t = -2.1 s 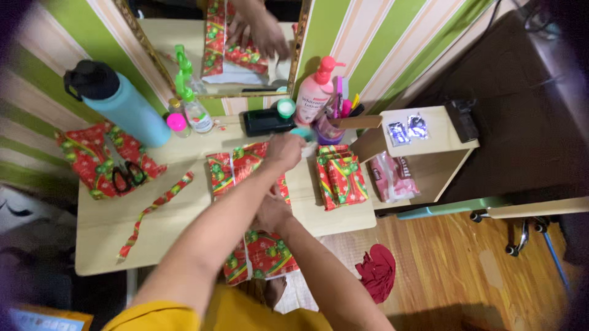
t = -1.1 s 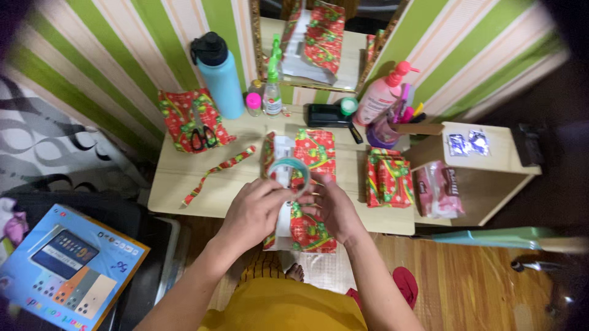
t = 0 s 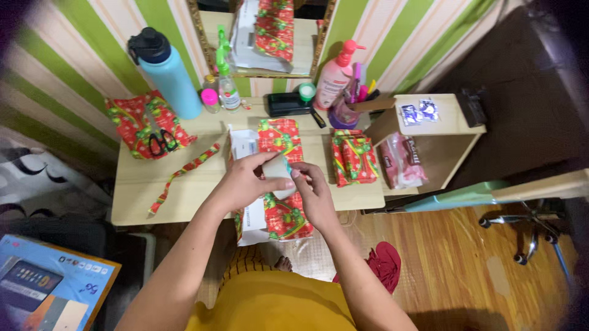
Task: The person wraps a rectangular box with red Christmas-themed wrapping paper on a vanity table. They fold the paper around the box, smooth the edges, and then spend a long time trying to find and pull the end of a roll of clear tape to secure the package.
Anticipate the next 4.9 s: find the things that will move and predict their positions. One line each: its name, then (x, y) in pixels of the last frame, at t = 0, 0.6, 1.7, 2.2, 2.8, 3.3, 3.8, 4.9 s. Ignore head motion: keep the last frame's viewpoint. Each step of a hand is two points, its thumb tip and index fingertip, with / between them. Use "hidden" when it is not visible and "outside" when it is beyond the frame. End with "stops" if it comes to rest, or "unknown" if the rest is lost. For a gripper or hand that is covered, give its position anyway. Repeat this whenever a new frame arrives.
roll of clear tape: (280, 177) (311, 188) (335, 195) (335, 208) (350, 154) (348, 166) (319, 162) (313, 113)
left hand: (289, 186)/(278, 155) (307, 177)/(308, 166) (314, 216)/(311, 196) (316, 220)/(320, 203) (343, 156)/(343, 151) (332, 164)/(334, 143) (295, 155)/(306, 143) (292, 139)/(290, 130)
right hand: (297, 173)/(293, 166) (314, 182)/(304, 184) (356, 187)/(352, 195) (356, 194)/(337, 187) (358, 173)/(350, 168) (381, 150)/(360, 161) (356, 145)/(333, 146) (320, 129)/(313, 125)

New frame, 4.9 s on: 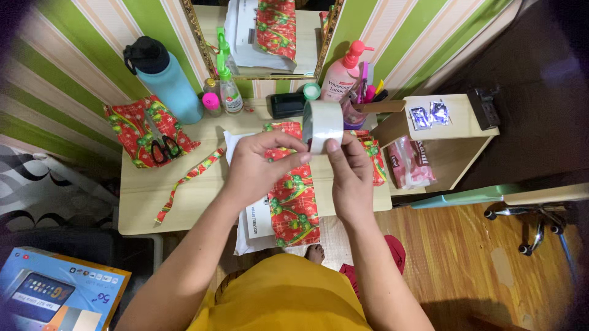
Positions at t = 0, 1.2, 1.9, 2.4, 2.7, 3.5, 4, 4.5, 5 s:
roll of clear tape: (323, 127) (318, 159) (304, 168) (301, 172) stops
left hand: (302, 155)/(300, 144) (299, 165)/(316, 134) (293, 183)/(312, 152) (296, 190)/(314, 160) (299, 196)/(316, 164) (297, 200)/(325, 143) (290, 199)/(314, 145) (298, 195)/(313, 154) (297, 192)/(311, 162)
right hand: (332, 145)/(323, 139) (355, 163)/(344, 161) (331, 168)/(320, 172) (330, 172)/(316, 170) (323, 175)/(316, 178) (327, 180)/(310, 179) (328, 175)/(316, 178) (331, 173)/(318, 175) (332, 167)/(317, 174)

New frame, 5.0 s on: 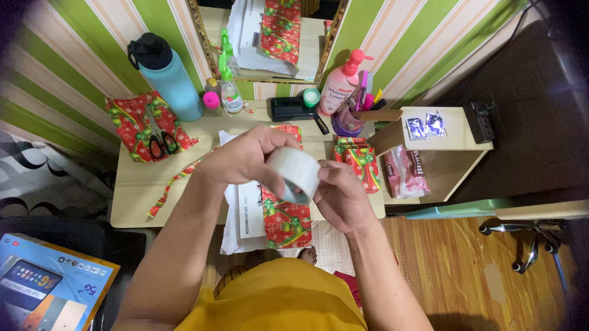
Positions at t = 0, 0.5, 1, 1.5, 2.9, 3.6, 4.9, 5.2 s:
roll of clear tape: (294, 175) (290, 185) (290, 185) (309, 129) (304, 159) (302, 179) (296, 181) (294, 183)
left hand: (287, 192)/(305, 164) (284, 218)/(299, 186) (289, 223)/(297, 188) (301, 124)/(307, 120) (293, 120)/(293, 128) (305, 150)/(295, 164) (303, 154)/(296, 163) (302, 155)/(299, 162)
right hand: (326, 171)/(311, 176) (319, 188)/(311, 190) (317, 187)/(306, 190) (328, 144)/(318, 139) (325, 175)/(313, 164) (311, 182)/(303, 180) (317, 176)/(306, 181) (317, 183)/(302, 183)

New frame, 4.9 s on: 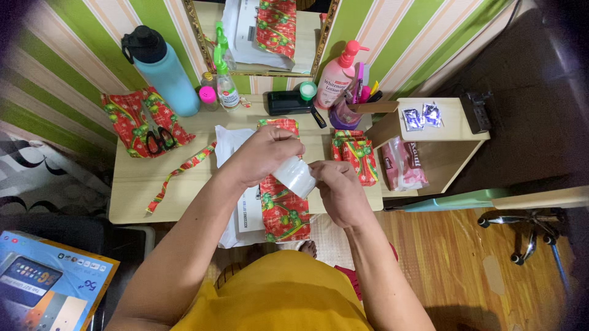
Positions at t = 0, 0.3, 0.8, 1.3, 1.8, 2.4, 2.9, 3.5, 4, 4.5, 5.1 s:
roll of clear tape: (294, 176) (292, 178) (306, 153) (328, 143) (325, 146) (311, 174) (304, 172) (331, 139) (311, 159) (303, 158) (310, 162)
left hand: (301, 149)/(294, 159) (300, 150)/(298, 157) (291, 124)/(292, 114) (313, 153)/(311, 147) (310, 123)/(315, 113) (326, 146)/(298, 158) (315, 142)/(285, 155) (308, 143)/(307, 140) (312, 117)/(314, 130) (302, 109)/(308, 119) (302, 112)/(308, 126)
right hand: (316, 171)/(305, 176) (316, 178)/(301, 178) (302, 175)/(300, 161) (314, 172)/(319, 156) (332, 165)/(326, 153) (333, 168)/(321, 172) (321, 174)/(309, 165) (342, 147)/(331, 128) (325, 172)/(316, 150) (319, 189)/(309, 152) (326, 180)/(315, 159)

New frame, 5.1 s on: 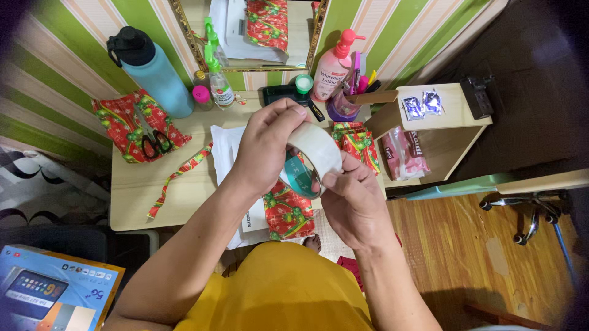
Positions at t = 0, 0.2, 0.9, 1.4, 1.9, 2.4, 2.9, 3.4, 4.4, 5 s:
roll of clear tape: (311, 160) (311, 163) (294, 172) (293, 171) (293, 176) (311, 170) (316, 168) (317, 173) (315, 156) (335, 148)
left hand: (300, 108)/(307, 122) (299, 112)/(307, 128) (282, 119)/(289, 137) (282, 118)/(291, 135) (284, 124)/(291, 143) (307, 126)/(310, 139) (313, 127)/(314, 141) (319, 132)/(317, 146) (305, 121)/(310, 131) (330, 159)/(326, 133)
right hand: (328, 178)/(316, 156) (331, 183)/(319, 162) (306, 189)/(298, 189) (328, 175)/(305, 191) (339, 175)/(306, 191) (341, 168)/(314, 171) (344, 165)/(317, 168) (346, 169)/(316, 171) (332, 174)/(323, 147) (364, 129)/(331, 122)

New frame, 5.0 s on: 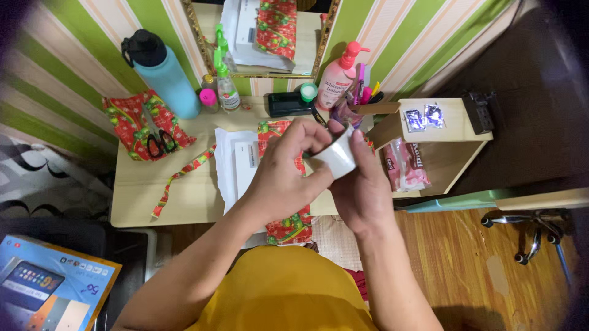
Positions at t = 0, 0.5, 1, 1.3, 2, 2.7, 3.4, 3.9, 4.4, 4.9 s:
roll of clear tape: (334, 154) (336, 160) (335, 164) (334, 167) (329, 167) (335, 173) (327, 171) (325, 148) (330, 174) (334, 155)
left hand: (328, 166)/(325, 140) (325, 174)/(340, 175) (325, 177)/(346, 175) (324, 173)/(345, 170) (318, 167)/(339, 166) (328, 176)/(346, 170) (322, 178)/(337, 168) (307, 132)/(319, 124) (333, 129)/(334, 140) (314, 125)/(321, 121)
right hand: (364, 137)/(332, 129) (355, 137)/(321, 137) (352, 136)/(323, 137) (349, 140)/(325, 141) (339, 155)/(314, 146) (358, 147)/(324, 137) (349, 152)/(318, 142) (332, 162)/(319, 150) (339, 182)/(330, 151) (365, 163)/(370, 133)

